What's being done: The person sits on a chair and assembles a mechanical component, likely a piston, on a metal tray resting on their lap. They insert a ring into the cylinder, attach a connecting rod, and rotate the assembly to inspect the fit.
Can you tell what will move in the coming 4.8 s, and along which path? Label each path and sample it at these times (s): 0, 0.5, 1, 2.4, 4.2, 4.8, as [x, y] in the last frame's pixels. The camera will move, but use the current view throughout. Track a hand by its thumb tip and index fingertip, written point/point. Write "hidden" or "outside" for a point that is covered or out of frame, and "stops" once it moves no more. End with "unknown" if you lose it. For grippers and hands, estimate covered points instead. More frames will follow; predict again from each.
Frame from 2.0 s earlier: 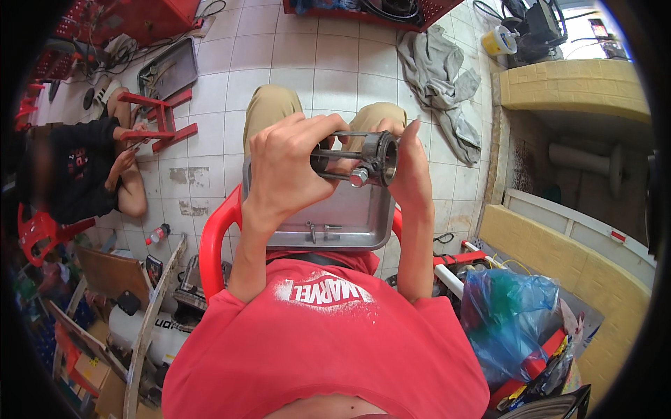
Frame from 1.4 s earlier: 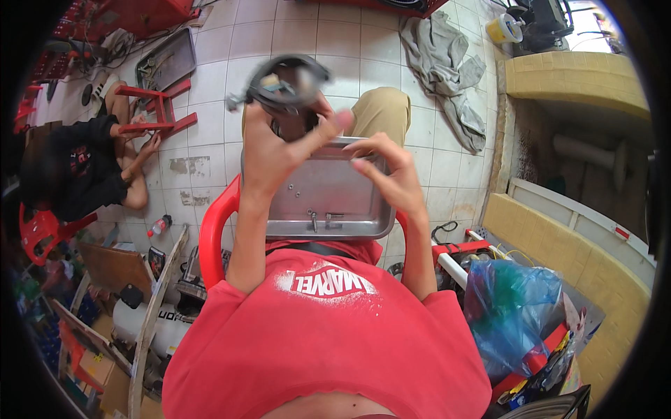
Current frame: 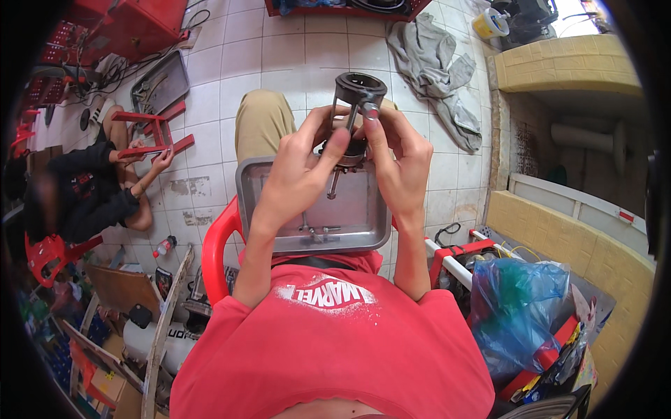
cylindrical metal puller housing: [353, 117] [352, 164] [335, 173] [338, 168] [282, 145] [325, 170]
short silver hex bolt: [331, 135] [398, 175] [370, 170] [366, 165] [310, 122] [371, 167]
long threaded bolt: [335, 180] hidden hidden hidden [305, 160] hidden
left hand: [352, 133]/[347, 113] [369, 220]/[373, 136] [352, 171]/[348, 140] [346, 164]/[339, 142] [345, 175]/[305, 128] [369, 196]/[342, 151]
right hand: [364, 125]/[366, 111] [365, 168]/[355, 142] [372, 170]/[374, 165] [380, 152]/[368, 165] [328, 179]/[332, 160] [345, 174]/[341, 140]

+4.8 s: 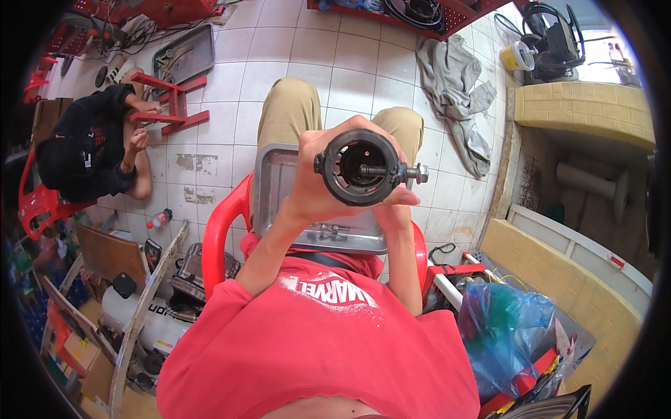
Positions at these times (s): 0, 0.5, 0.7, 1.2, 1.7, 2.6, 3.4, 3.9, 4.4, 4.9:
cylindrical metal puller housing: [359, 168] [377, 175] [376, 172] [357, 161] [352, 160] [353, 164] [347, 157] [346, 158] stops
short silver hex bolt: [404, 173] [416, 181] [409, 174] [395, 162] [390, 163] [399, 165] [394, 159] [396, 159] [401, 167] [399, 162]
left hand: [403, 199]/[388, 152] [409, 189]/[390, 157] [388, 177]/[383, 150] [381, 162]/[370, 142] [377, 164]/[369, 145] [373, 161]/[366, 143] stops
right hand: [375, 175]/[372, 142] [410, 156]/[393, 143] [427, 168]/[406, 164] [401, 164]/[403, 147] [385, 176]/[408, 150] [385, 173]/[405, 152] [392, 171]/[405, 151] [392, 168]/[413, 139] [394, 176]/[412, 155] [402, 171]/[421, 154]

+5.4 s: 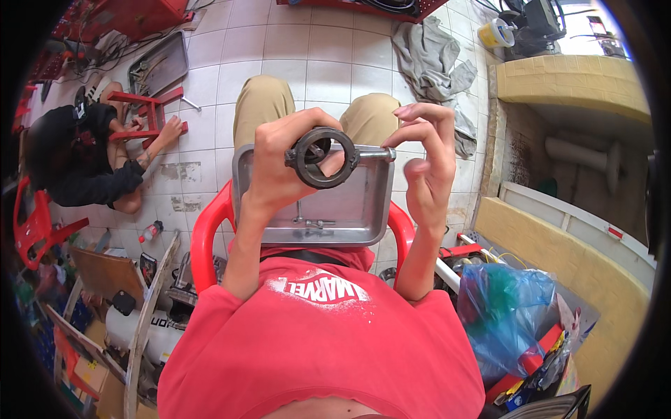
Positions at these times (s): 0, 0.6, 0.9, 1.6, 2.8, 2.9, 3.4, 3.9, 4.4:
cylindrical metal puller housing: [322, 158] [318, 157] [336, 166] [349, 169] [347, 163] [345, 163] [354, 171] stops
short silver hex bolt: [376, 154] [374, 152] [387, 164] [391, 157] hidden hidden hidden hidden hidden
left hand: [340, 156]/[332, 138] [338, 156]/[330, 136] [354, 159]/[343, 142] [327, 164]/[348, 136] [325, 162]/[346, 134] [323, 160]/[344, 133] [331, 168]/[352, 142] stops
right hand: [368, 164]/[389, 137] [368, 177]/[394, 147] [363, 175]/[379, 158] [396, 155]/[373, 148] [378, 135]/[371, 151] [374, 139]/[371, 152] [382, 150]/[372, 164] [380, 160]/[372, 163] [386, 147]/[374, 161]

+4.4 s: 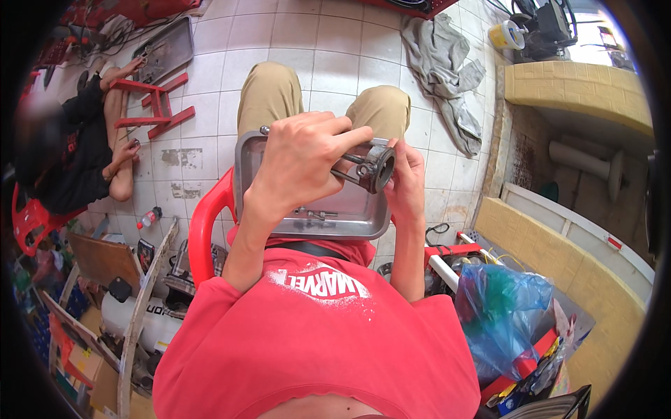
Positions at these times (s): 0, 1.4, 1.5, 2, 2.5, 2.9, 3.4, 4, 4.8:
cylindrical metal puller housing: [362, 164] [309, 121] [313, 127] [307, 135] [303, 143] [315, 159] [308, 149] [302, 139] [288, 128]
long threaded bolt: [265, 131] [330, 133] [333, 136] [348, 144] [346, 149] [357, 159] [348, 152] [348, 146] [324, 127]
left hand: [338, 158]/[362, 136] [357, 186]/[351, 96] [351, 198]/[357, 96] [348, 197]/[349, 99] [344, 202]/[344, 108] [352, 207]/[367, 127] [347, 210]/[356, 116] [346, 202]/[343, 107] [327, 181]/[305, 96]
right hand: [395, 140]/[382, 153] [371, 151]/[365, 174] [378, 151]/[371, 171] [378, 160]/[385, 139] [373, 160]/[390, 128] [382, 160]/[394, 125] [380, 163]/[404, 121] [373, 154]/[422, 105] [364, 141]/[385, 107]

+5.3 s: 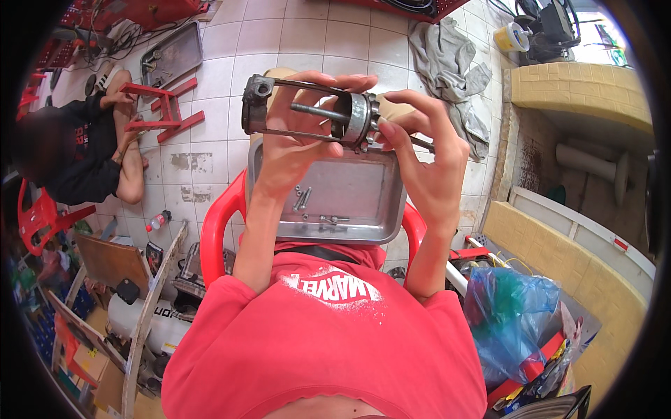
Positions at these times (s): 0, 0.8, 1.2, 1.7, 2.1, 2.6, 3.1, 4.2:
cylindrical metal puller housing: [310, 112] [331, 149] [334, 159] [332, 157] [331, 159] [328, 156] stops
long threaded bolt: [351, 122] [371, 147] [372, 153] stops
left hand: [349, 154]/[329, 71] [365, 192]/[366, 122] [364, 194]/[373, 133] [363, 188]/[370, 130] [355, 196]/[364, 130] [353, 194]/[365, 132] [354, 203]/[361, 131] [355, 196]/[359, 128]
right hand: [378, 138]/[392, 101] [396, 145]/[418, 116] [395, 144]/[409, 118] [406, 139]/[409, 115] [392, 150]/[408, 119] [383, 164]/[400, 113] [385, 154]/[392, 119] [389, 144]/[404, 111]

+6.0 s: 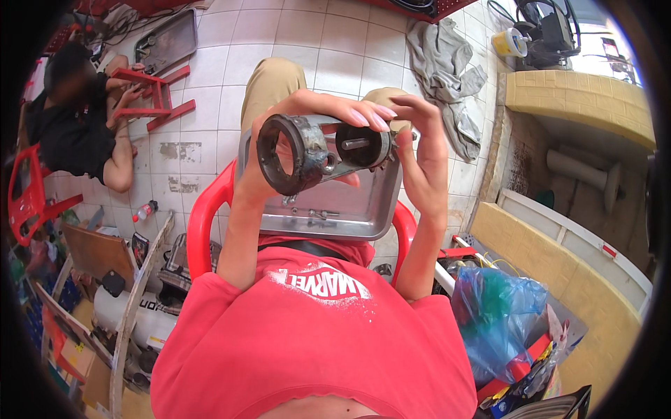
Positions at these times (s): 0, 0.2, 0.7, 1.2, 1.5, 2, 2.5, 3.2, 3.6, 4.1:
cylindrical metal puller housing: [320, 151] [322, 153] [315, 153] [327, 166] [332, 177] [332, 181] [317, 171] [335, 161] [336, 158] [330, 156]
long threaded bolt: [359, 144] [362, 147] [361, 144] [367, 156] [370, 164] [371, 163] [363, 156] hidden hidden hidden
left hand: [348, 186]/[359, 119] [345, 191]/[359, 121] [343, 199]/[354, 119] [341, 213]/[360, 135] [350, 207]/[364, 145] [357, 208]/[364, 147] [353, 212]/[355, 136] [371, 189]/[380, 125] [372, 189]/[378, 124] [366, 184]/[369, 119]
right hand: [385, 136]/[407, 100] [387, 138]/[409, 107] [386, 136]/[416, 105] [382, 156]/[394, 120] [380, 162]/[407, 118] [383, 157]/[413, 120] [380, 159]/[394, 123] [393, 157]/[393, 137] [389, 158]/[394, 145] [384, 154]/[390, 138]

